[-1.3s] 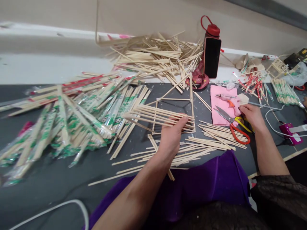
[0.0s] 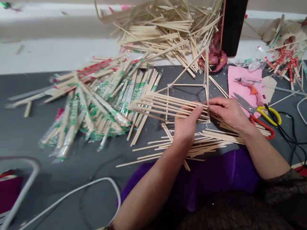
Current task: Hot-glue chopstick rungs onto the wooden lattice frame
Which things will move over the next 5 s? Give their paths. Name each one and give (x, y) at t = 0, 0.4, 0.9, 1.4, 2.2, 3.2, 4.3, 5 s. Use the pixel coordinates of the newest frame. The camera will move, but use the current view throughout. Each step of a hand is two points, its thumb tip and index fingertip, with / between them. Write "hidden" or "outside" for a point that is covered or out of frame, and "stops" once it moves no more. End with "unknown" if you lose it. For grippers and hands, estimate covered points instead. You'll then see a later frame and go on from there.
right hand: (208, 108)/(202, 108) (207, 107)/(204, 111) (207, 107)/(204, 110) (207, 106)/(205, 110) (216, 101)/(211, 97) (222, 102)/(218, 105) (211, 107)/(210, 111) (301, 86)/(280, 97)

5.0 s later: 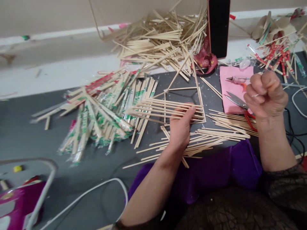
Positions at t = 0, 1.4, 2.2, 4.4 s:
left hand: (196, 107)/(193, 106) (196, 108)/(193, 107) (185, 134)/(181, 123) (138, 106)/(130, 90)
right hand: (272, 79)/(263, 91) (232, 85)/(230, 85) (217, 100)/(216, 100) (213, 107)/(212, 111)

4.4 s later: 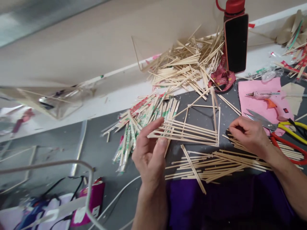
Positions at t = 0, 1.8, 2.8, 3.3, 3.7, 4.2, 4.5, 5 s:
left hand: (165, 137)/(159, 122) (211, 166)/(214, 165) (272, 209)/(269, 197) (227, 218)/(231, 211) outside/(213, 229) unknown
right hand: (233, 129)/(232, 134) (247, 122)/(250, 132) (264, 89)/(262, 111) (240, 97)/(244, 115) (199, 128)/(212, 145) (200, 126)/(208, 144) (202, 122)/(216, 138) (249, 96)/(242, 86)

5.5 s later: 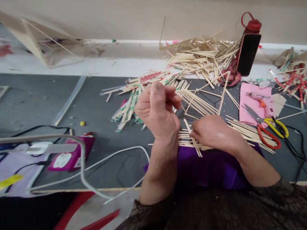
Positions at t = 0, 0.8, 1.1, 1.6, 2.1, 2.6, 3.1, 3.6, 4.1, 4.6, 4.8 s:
wooden chopstick: (192, 137) (195, 137) (206, 137) (197, 132) (194, 130) (195, 132) (192, 132) (192, 134) (193, 134) (172, 142) (175, 142)
wooden chopstick: (193, 137) (196, 137) (207, 136) (198, 130) (195, 129) (196, 130) (192, 130) (193, 132) (192, 129) (187, 134) (184, 136)
left hand: (157, 81)/(175, 92) (176, 105)/(184, 110) (183, 118)/(187, 131) (198, 125)/(192, 131) (194, 122)/(189, 128) (194, 125)/(191, 131) (188, 124)/(186, 130) (189, 126)/(188, 132) (188, 125)/(187, 127) (186, 126)/(186, 126) (182, 125)/(181, 122)
right hand: (195, 131)/(198, 134) (202, 143)/(203, 148) (212, 146)/(217, 152) (211, 148)/(213, 150) (208, 146)/(213, 151) (210, 146)/(214, 151) (210, 142)/(212, 147) (209, 144)/(213, 148) (210, 140)/(212, 144) (202, 149)/(204, 152) (201, 148)/(202, 151)

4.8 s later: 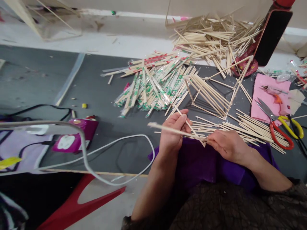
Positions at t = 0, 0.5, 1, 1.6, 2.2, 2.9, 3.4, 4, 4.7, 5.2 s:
wooden chopstick: (180, 133) (197, 121) (196, 126) (179, 129) (219, 146) (220, 143) (221, 146) (216, 145) (218, 145) (218, 141)
wooden chopstick: (191, 127) (200, 119) stops
left hand: (190, 115)/(188, 112) (194, 122)/(190, 113) (187, 114)/(192, 114) (169, 104)/(179, 105) (232, 131)/(232, 141) (229, 131)/(224, 139) (234, 131)/(226, 138) (226, 123)/(227, 132) (229, 129)/(228, 135) (226, 124)/(224, 131)
right hand: (208, 142)/(208, 144) (215, 135)/(219, 142) (218, 143)/(226, 150) (221, 143)/(217, 149) (230, 125)/(227, 122) (233, 123)/(228, 125) (231, 123)/(228, 124) (241, 115)/(240, 120) (228, 123)/(227, 123) (233, 122)/(232, 123)

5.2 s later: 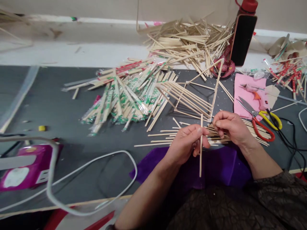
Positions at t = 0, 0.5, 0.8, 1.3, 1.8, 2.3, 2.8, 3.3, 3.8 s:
wooden chopstick: (201, 146) (191, 127) (186, 125) (187, 123) (175, 119) (175, 116) (187, 119) (194, 112) (197, 118)
left hand: (207, 128)/(207, 135) (187, 119)/(189, 119) (182, 116)/(185, 117) (187, 121)/(190, 118) (198, 127)/(200, 126) (199, 125)/(199, 125) (206, 134)/(208, 134) (214, 138)/(214, 140) (213, 142)/(214, 147)
right hand: (215, 124)/(215, 125) (211, 128)/(212, 133) (207, 131)/(210, 136) (202, 138)/(206, 140) (206, 135)/(209, 138) (207, 131)/(207, 133) (214, 136)/(214, 141) (240, 102)/(237, 97) (248, 66)/(244, 54)

